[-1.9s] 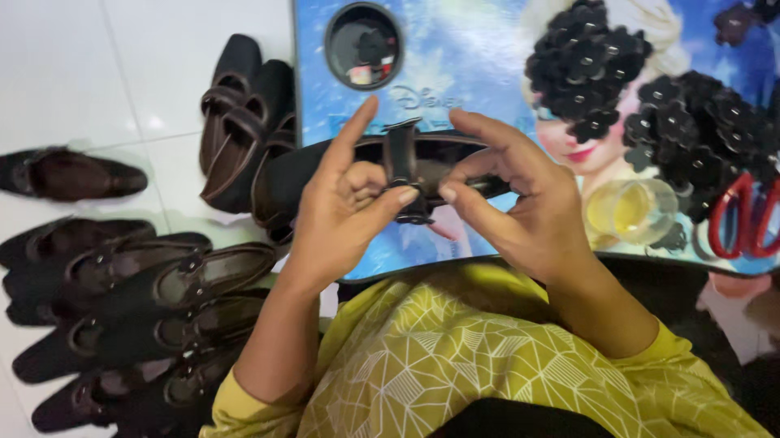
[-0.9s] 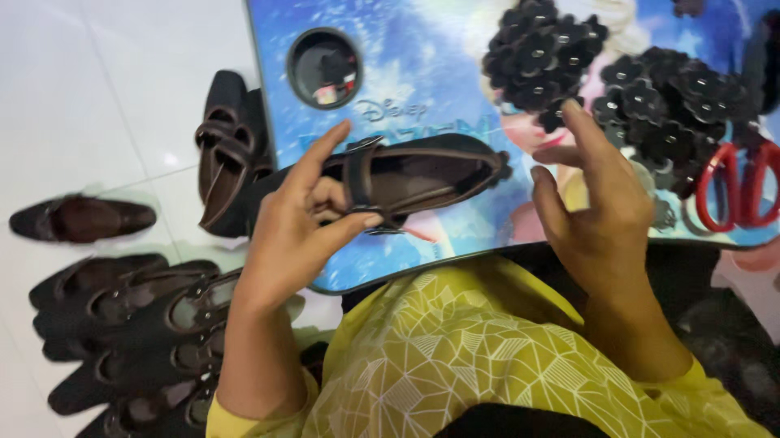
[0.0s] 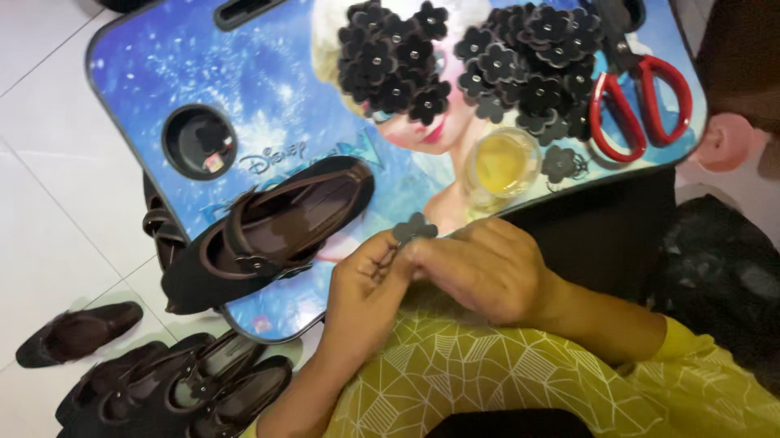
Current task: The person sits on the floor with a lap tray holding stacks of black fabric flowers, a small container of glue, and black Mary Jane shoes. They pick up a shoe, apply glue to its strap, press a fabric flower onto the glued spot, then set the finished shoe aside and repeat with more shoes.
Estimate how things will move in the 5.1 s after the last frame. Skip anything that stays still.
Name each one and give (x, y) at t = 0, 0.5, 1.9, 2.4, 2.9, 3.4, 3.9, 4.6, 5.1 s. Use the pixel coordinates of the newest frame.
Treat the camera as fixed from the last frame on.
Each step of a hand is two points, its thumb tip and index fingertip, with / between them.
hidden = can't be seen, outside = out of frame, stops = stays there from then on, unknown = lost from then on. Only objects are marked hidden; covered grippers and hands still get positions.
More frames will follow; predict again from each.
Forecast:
black Mary Jane shoe with flowers: (271, 234) (271, 234) (271, 234) (271, 234) (271, 234) (271, 234) (271, 234) (281, 222) (283, 249)
black fabric flower: (416, 230) (451, 222) (468, 221) (463, 226) (457, 229) (447, 233) (421, 266) (313, 246) (319, 282)
left hand: (413, 247)/(428, 233) (452, 228)/(452, 214) (451, 244)/(425, 174) (441, 247)/(408, 172) (434, 251)/(398, 174) (423, 254)/(386, 180) (387, 284)/(356, 195) (229, 224)/(190, 181) (259, 288)/(228, 238)
right hand: (424, 263)/(423, 241) (492, 208)/(512, 165) (503, 243)/(486, 230) (495, 255)/(473, 237) (494, 267)/(468, 251) (483, 260)/(458, 246) (440, 251)/(429, 215) (332, 243)/(303, 176) (334, 282)/(302, 215)

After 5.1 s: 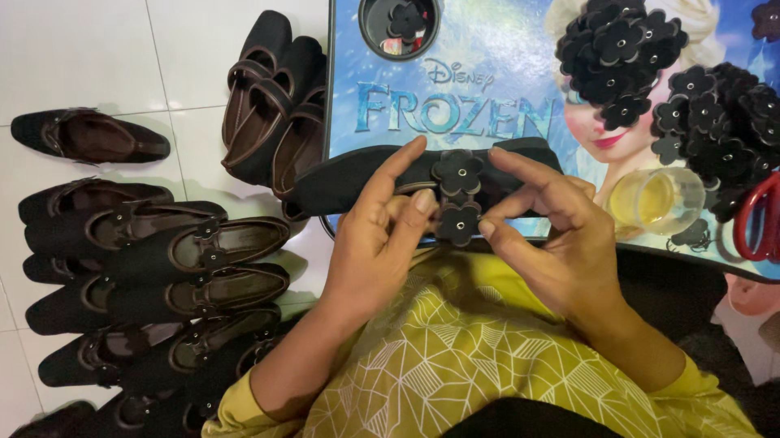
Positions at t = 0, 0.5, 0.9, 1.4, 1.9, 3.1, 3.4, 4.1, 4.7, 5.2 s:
black Mary Jane shoe with flowers: (420, 176) (420, 177) (422, 177) (421, 173) (423, 169) (457, 155) stops
black fabric flower: (459, 224) (457, 226) (454, 226) (450, 221) (446, 210) (464, 185) (467, 189) (469, 194) (465, 192) (463, 190)
left hand: (431, 198)/(418, 137) (449, 229)/(417, 142) (448, 229)/(418, 145) (446, 213)/(426, 158) (449, 205)/(430, 144) (450, 192)/(427, 120) (452, 196)/(426, 119) (461, 192)/(428, 118) (460, 194)/(415, 105) (459, 201)/(417, 103)
right hand: (486, 231)/(500, 156) (477, 235)/(490, 164) (470, 236)/(485, 167) (469, 231)/(484, 158) (480, 227)/(498, 144) (480, 181)/(518, 94) (484, 187)/(526, 98) (502, 160)/(541, 84) (459, 166)/(437, 142) (463, 156)/(452, 122)

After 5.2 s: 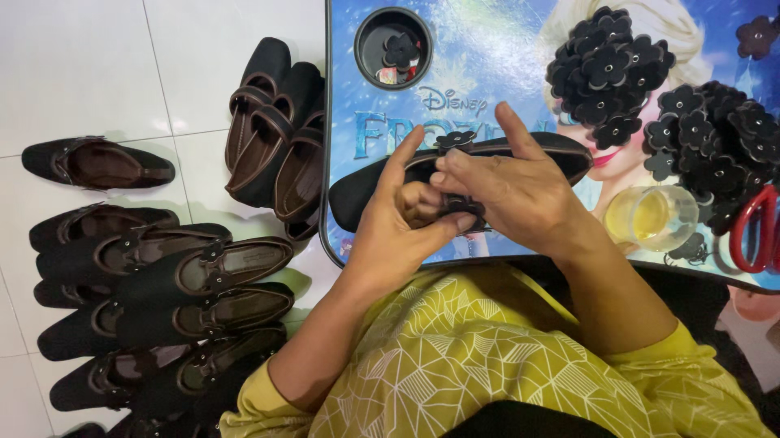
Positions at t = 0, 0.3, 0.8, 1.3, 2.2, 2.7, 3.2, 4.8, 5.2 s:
black Mary Jane shoe with flowers: (457, 180) (456, 181) (455, 180) (458, 182) (459, 182) (329, 118) (63, 56) (100, 64) (75, 110)
left hand: (460, 225)/(416, 131) (466, 223)/(418, 130) (465, 221)/(421, 130) (465, 226)/(425, 129) (463, 210)/(438, 135) (180, 106)/(151, 61) outside (169, 67)/(144, 74) (144, 95)/(95, 96)
right hand: (463, 181)/(451, 154) (474, 175)/(495, 104) (480, 161)/(456, 78) (461, 247)/(526, 138) (464, 236)/(532, 150) (541, 244)/(597, 179) (550, 221)/(610, 155) unknown

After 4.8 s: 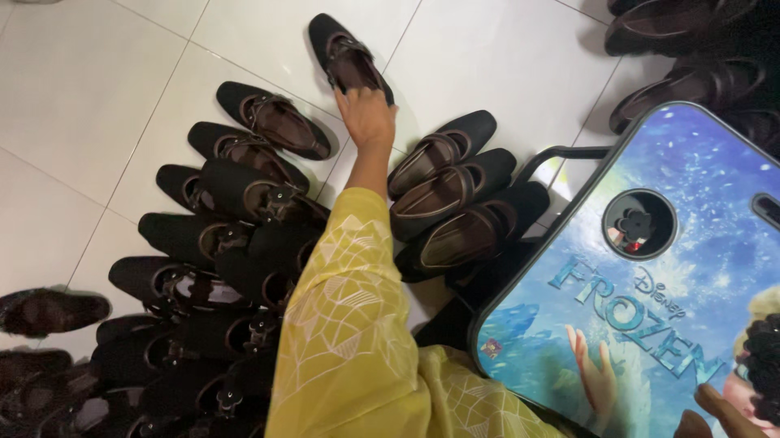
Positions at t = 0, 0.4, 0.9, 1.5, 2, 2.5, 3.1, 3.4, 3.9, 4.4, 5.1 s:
black Mary Jane shoe with flowers: (350, 63) (305, 78) (288, 96) stops
black Mary Jane shoe with brown trim: (451, 195) (451, 195) (433, 191) (452, 115) (608, 284) (633, 311) stops
black Mary Jane shoe with brown trim: (441, 150) (441, 150) (418, 159) (443, 43) (629, 217) (626, 235) stops
black fabric flower: (749, 436) (749, 436) (749, 436) (749, 436) (749, 436) (749, 436) (749, 436) outside outside outside outside
left hand: (401, 101)/(380, 94) (367, 106)/(336, 86) (425, 243)/(409, 207) (379, 142)/(381, 123) (590, 272)/(618, 243) (684, 423)/(745, 426) (660, 414)/(699, 400) (662, 421)/(706, 406) (672, 418)/(681, 413) (644, 417)/(678, 407) outside

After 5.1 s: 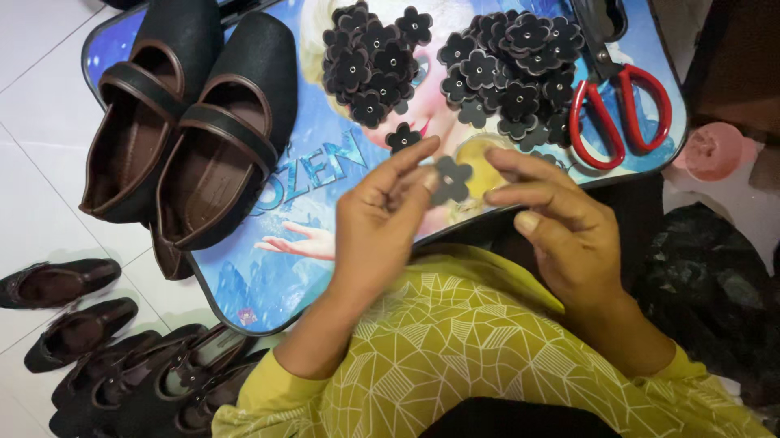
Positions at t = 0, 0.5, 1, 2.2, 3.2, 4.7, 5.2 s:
black Mary Jane shoe with brown trim: (227, 134) (227, 134) (227, 134) (227, 134) (265, 171) (274, 181) (282, 175)
black fabric flower: (450, 180) (460, 202) (452, 210) (442, 221) (317, 220) (302, 210) (298, 197)
left hand: (429, 181)/(430, 145) (432, 204)/(412, 136) (428, 207)/(398, 134) (416, 211)/(394, 141) (293, 217)/(284, 209) (300, 211)/(291, 218) (302, 195)/(293, 199)
right hand: (523, 223)/(497, 200) (488, 217)/(465, 198) (490, 215)/(469, 201) (472, 219)/(484, 195) (341, 209)/(321, 115) (318, 212)/(296, 130) (429, 216)/(434, 134)

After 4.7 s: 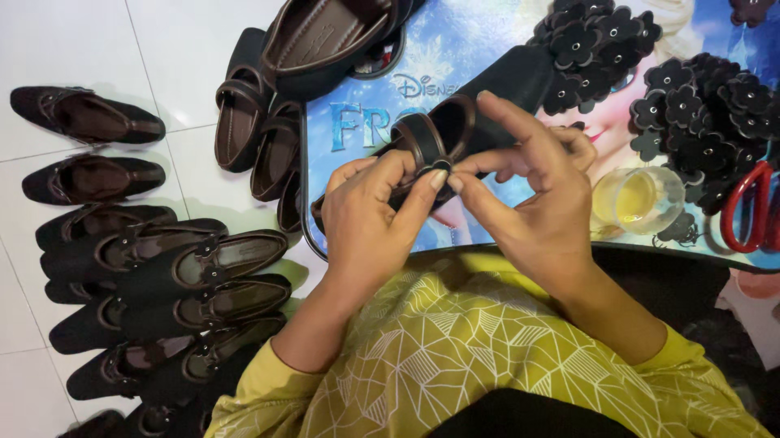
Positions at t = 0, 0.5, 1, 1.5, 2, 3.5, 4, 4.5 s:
black Mary Jane shoe with brown trim: (433, 140) (437, 137) (405, 104) (443, 113) (431, 118) stops
black fabric flower: (439, 179) (435, 165) (419, 148) (457, 163) stops
black fabric flower: (570, 153) (570, 153) (570, 153) (570, 153) (562, 153) (613, 248) (605, 245) (597, 244)
left hand: (441, 180)/(422, 182) (449, 165)/(427, 163) (435, 147)/(398, 175) (481, 164)/(423, 113) (546, 170)/(552, 127) (576, 237)/(578, 158) (571, 231)/(567, 149) (563, 229)/(560, 147)
right hand: (454, 188)/(486, 103) (553, 239)/(619, 170) (625, 237)/(669, 211) (570, 242)/(610, 211) (593, 258)/(627, 245) (626, 269)/(626, 247) (610, 279)/(612, 256) (585, 307)/(581, 285)

